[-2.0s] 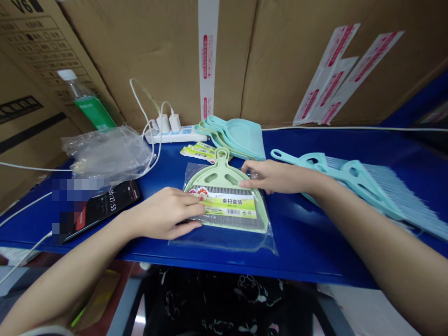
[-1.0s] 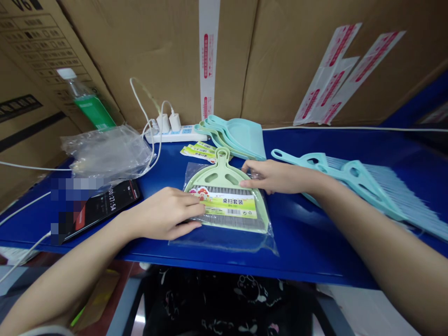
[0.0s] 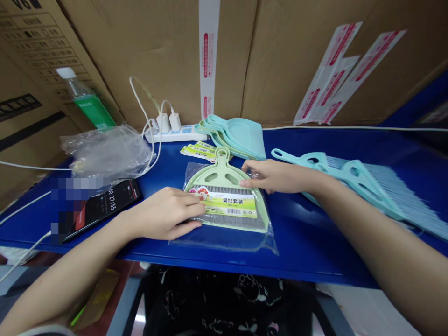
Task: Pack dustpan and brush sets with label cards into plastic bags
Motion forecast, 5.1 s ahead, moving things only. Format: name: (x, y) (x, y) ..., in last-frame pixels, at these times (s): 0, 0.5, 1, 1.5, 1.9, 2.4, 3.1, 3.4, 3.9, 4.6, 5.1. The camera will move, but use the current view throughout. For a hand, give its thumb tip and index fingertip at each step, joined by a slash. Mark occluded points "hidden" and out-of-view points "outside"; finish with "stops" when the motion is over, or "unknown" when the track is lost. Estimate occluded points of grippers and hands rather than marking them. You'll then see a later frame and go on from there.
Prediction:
left hand: (202, 222)/(196, 222) (202, 221)/(195, 221) (203, 222)/(195, 221) (202, 221)/(195, 221) (202, 221)/(196, 221) (202, 221)/(196, 222) (201, 219)/(196, 221) (201, 218)/(196, 221) (200, 218)/(196, 221) (203, 219)/(196, 222) (202, 213)/(196, 216)
right hand: (231, 188)/(242, 180) (232, 188)/(243, 180) (232, 188)/(242, 180) (233, 188)/(243, 180) (233, 186)/(242, 180) (233, 186)/(241, 180) (232, 187)/(242, 180) (233, 187)/(242, 180) (232, 187)/(242, 180) (235, 186)/(241, 179) (236, 178)/(235, 163)

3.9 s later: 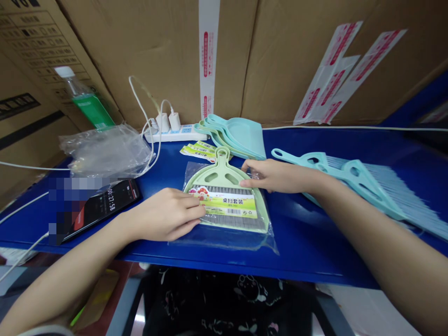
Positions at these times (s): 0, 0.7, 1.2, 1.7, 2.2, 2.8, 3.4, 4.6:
left hand: (200, 219)/(196, 222) (203, 220)/(196, 222) (202, 213)/(195, 216) (203, 214)/(195, 219) (202, 217)/(196, 221) (202, 232)/(193, 230) (192, 212)/(192, 223) (193, 199)/(193, 203)
right hand: (232, 187)/(242, 180) (235, 186)/(240, 179) (236, 178)/(235, 163) (232, 225)/(232, 223) (234, 221)/(235, 229) (235, 225)/(235, 216) (235, 222)/(244, 221) (246, 207)/(245, 201)

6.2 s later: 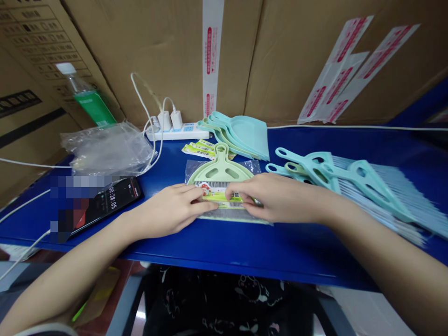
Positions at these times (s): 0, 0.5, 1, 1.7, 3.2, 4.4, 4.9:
right hand: (248, 203)/(236, 208) (243, 202)/(229, 204) (238, 201)/(230, 202) (240, 202)/(229, 201) (235, 205)/(234, 204) stops

